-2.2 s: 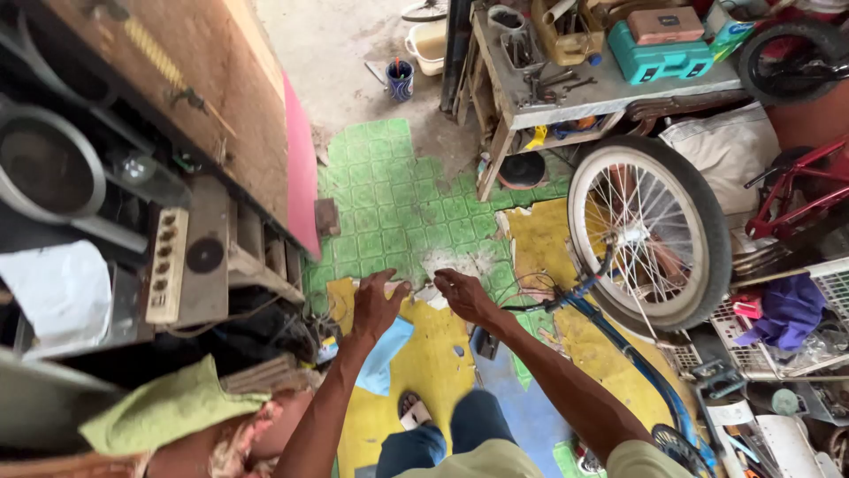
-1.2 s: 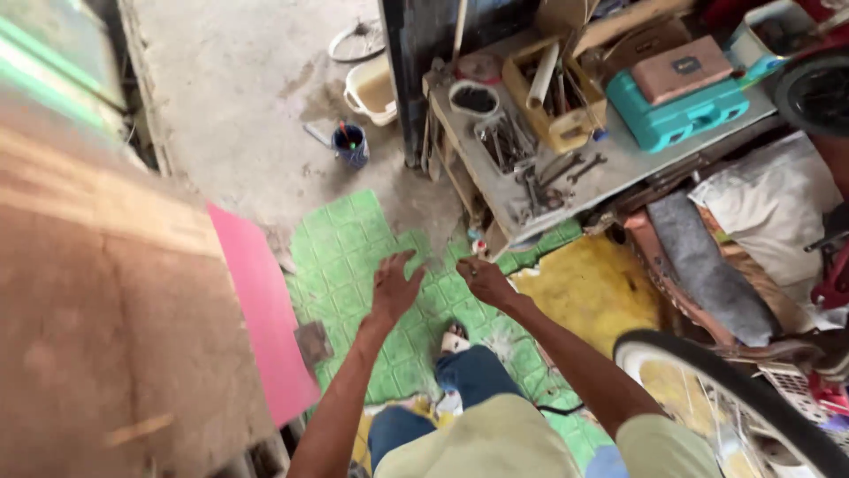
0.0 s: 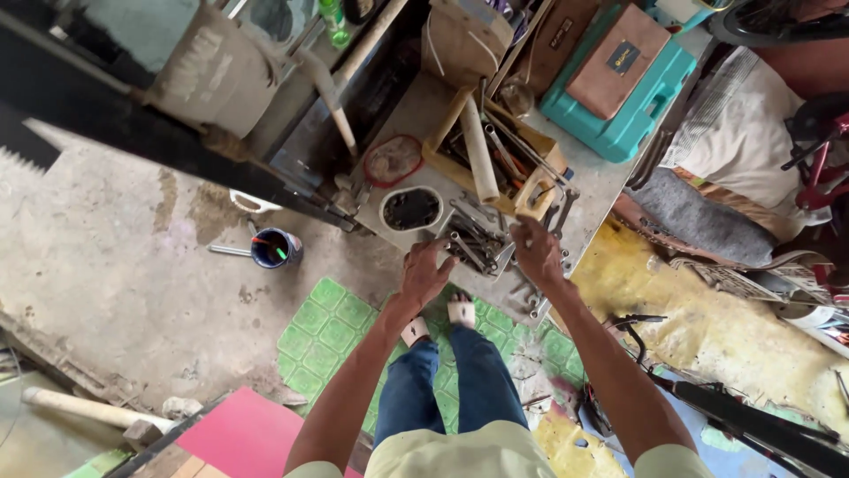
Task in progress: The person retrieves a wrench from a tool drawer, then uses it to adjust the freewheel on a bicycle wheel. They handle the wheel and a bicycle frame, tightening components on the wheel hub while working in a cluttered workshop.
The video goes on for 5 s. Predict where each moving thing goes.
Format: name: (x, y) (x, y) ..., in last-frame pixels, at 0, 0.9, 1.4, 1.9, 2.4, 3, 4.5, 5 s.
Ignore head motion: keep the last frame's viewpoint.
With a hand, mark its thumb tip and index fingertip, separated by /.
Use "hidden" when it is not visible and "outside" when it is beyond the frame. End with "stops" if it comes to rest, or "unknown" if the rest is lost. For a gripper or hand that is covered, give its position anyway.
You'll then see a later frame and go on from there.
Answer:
white plastic pipe: (479, 149) (541, 133) (549, 125) (545, 125) (555, 126) stops
long metal rod tool: (527, 147) (527, 147) (527, 147) (527, 147) (527, 147) (531, 146) (542, 116) (542, 116)
left hand: (457, 260)/(447, 238) (488, 214)/(477, 198) (481, 207)/(471, 190) (479, 203)/(470, 187) (481, 188)/(476, 170) (478, 194)/(476, 174) (471, 207)/(468, 195) (475, 206)/(470, 192)
right hand: (515, 229)/(517, 218) (569, 177)/(567, 170) (582, 159)/(588, 132) (579, 160)/(582, 131) (501, 177)/(507, 161) (480, 182)/(498, 158) (476, 181)/(508, 153) (472, 190)/(503, 159)

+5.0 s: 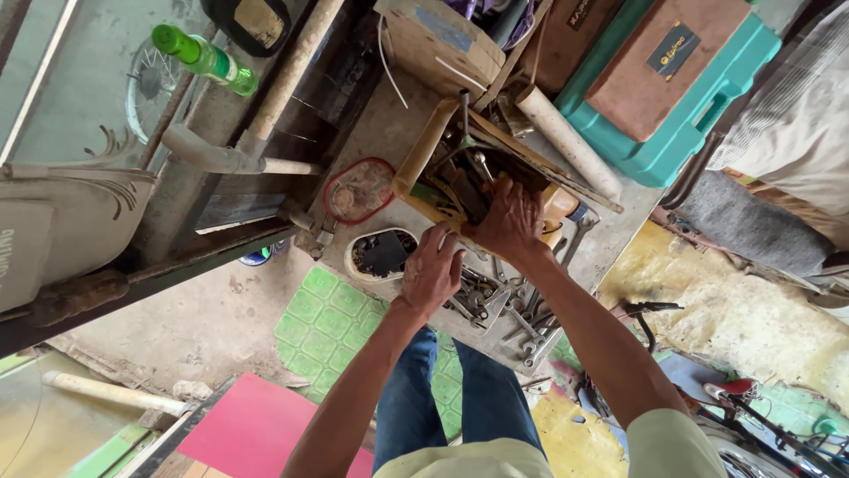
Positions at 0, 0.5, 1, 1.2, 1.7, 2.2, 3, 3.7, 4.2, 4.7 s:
bunch of pliers and hand tools: hidden (475, 181) (546, 235) (544, 245) (549, 294) (541, 312) (539, 321) (508, 200) (477, 193) (469, 210)
left hand: (460, 253)/(454, 236) (464, 250)/(458, 222) (465, 245)/(461, 216) (466, 238)/(465, 213) (473, 222)/(482, 192) (455, 223)/(459, 215) (462, 208)/(477, 190) (398, 214)/(411, 196) (379, 273)/(370, 252) (387, 271)/(375, 252)
right hand: (458, 230)/(498, 185) (500, 213)/(499, 195) (560, 274)/(568, 242) (554, 284)/(562, 250) (553, 335)/(565, 307) (542, 350)/(558, 323) (539, 359)/(557, 334) (530, 220)/(538, 195) (475, 220)/(492, 175) (433, 262)/(429, 258)

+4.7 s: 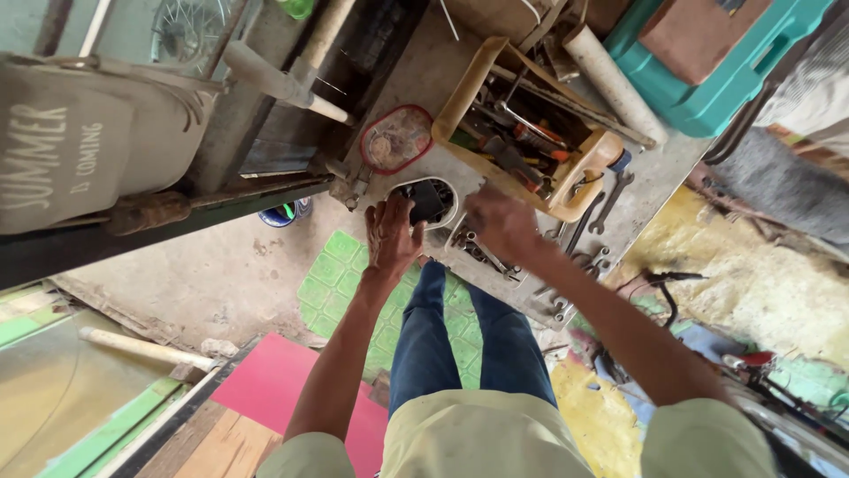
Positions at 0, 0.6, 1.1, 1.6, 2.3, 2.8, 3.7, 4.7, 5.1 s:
small dark freewheel remover tool: hidden hidden hidden hidden (93, 414) outside outside outside outside
left hand: (422, 222)/(412, 201) (419, 223)/(415, 206) (422, 244)/(417, 215) (386, 278)/(365, 243) (61, 438)/(82, 410) outside outside outside outside
right hand: (471, 210)/(467, 207) (426, 216)/(432, 209) (446, 192)/(458, 190) (336, 211)/(345, 202) (85, 408)/(106, 395) outside outside outside outside

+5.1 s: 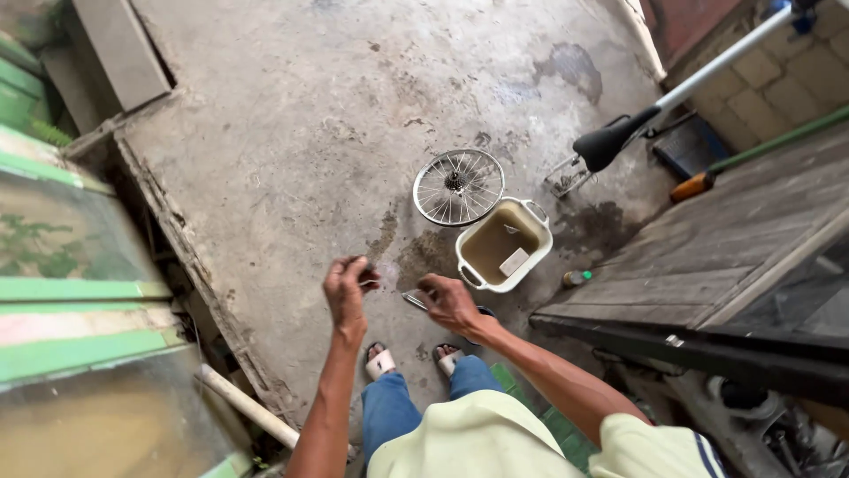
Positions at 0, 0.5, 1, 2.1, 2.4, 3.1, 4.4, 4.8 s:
bare bicycle wheel with freewheel: (458, 187) (458, 187) (458, 187) (458, 187) (458, 187) (460, 184) (463, 169) (481, 229)
small dark freewheel remover tool: (363, 274) (387, 264) (410, 254) (438, 183) hidden hidden (468, 256) (473, 300)
left hand: (360, 261)/(359, 260) (389, 260)/(386, 263) (413, 243)/(406, 250) (374, 170)/(368, 177) (382, 167)/(377, 171) (381, 170)/(377, 172) (448, 157)/(464, 145) (475, 242)/(490, 226)
right hand: (417, 295)/(417, 287) (379, 273)/(387, 252) (407, 253)/(412, 239) (430, 172)/(437, 183) (442, 160)/(452, 166) (446, 156)/(445, 161) (463, 255)/(474, 251) (460, 298)/(478, 298)

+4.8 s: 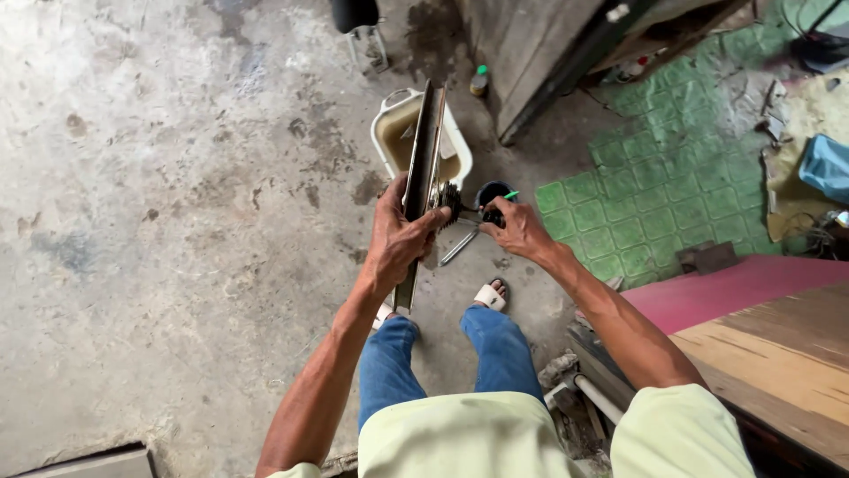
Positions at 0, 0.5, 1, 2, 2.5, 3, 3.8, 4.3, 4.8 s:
bare bicycle wheel with freewheel: (422, 186) (546, 185) (614, 190) (642, 181) (651, 180) (676, 183) (743, 145) (799, 118) (816, 93)
small dark freewheel remover tool: (491, 216) (582, 226) (636, 240) (656, 230) (670, 230) (680, 230) (742, 215) outside hidden
left hand: (451, 212)/(435, 185) (602, 214)/(585, 188) (694, 222)/(681, 190) (732, 211)/(714, 176) (744, 214)/(732, 163) (779, 220)/(763, 176) outside outside outside
right hand: (485, 230)/(489, 210) (571, 237)/(581, 217) (619, 246)/(628, 232) (645, 233)/(652, 218) (659, 233)/(665, 223) (665, 231)/(678, 221) (752, 220)/(742, 206) outside outside

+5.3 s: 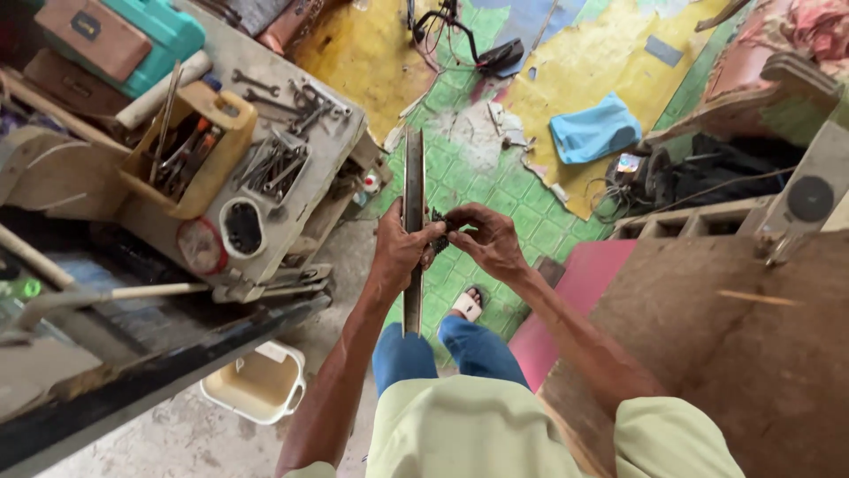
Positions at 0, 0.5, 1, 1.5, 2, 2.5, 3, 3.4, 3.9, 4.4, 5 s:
bare bicycle wheel with freewheel: (415, 228) (478, 134) (430, 133) (359, 232) (330, 262) (360, 192) (445, 75) outside outside outside outside
small dark freewheel remover tool: hidden hidden hidden (292, 181) (250, 224) hidden hidden hidden hidden hidden hidden
left hand: (442, 223)/(424, 214) (511, 126)/(498, 118) (474, 137)/(463, 125) (395, 214)/(384, 212) (364, 246)/(356, 243) (398, 184)/(386, 183) (477, 69)/(468, 63) outside outside outside outside
right hand: (451, 236)/(449, 218) (555, 120)/(549, 140) (458, 64)/(455, 60) (293, 186)/(287, 184) (249, 228)/(235, 225) (328, 116)/(327, 114) (493, 11)/(494, 6) outside outside outside outside

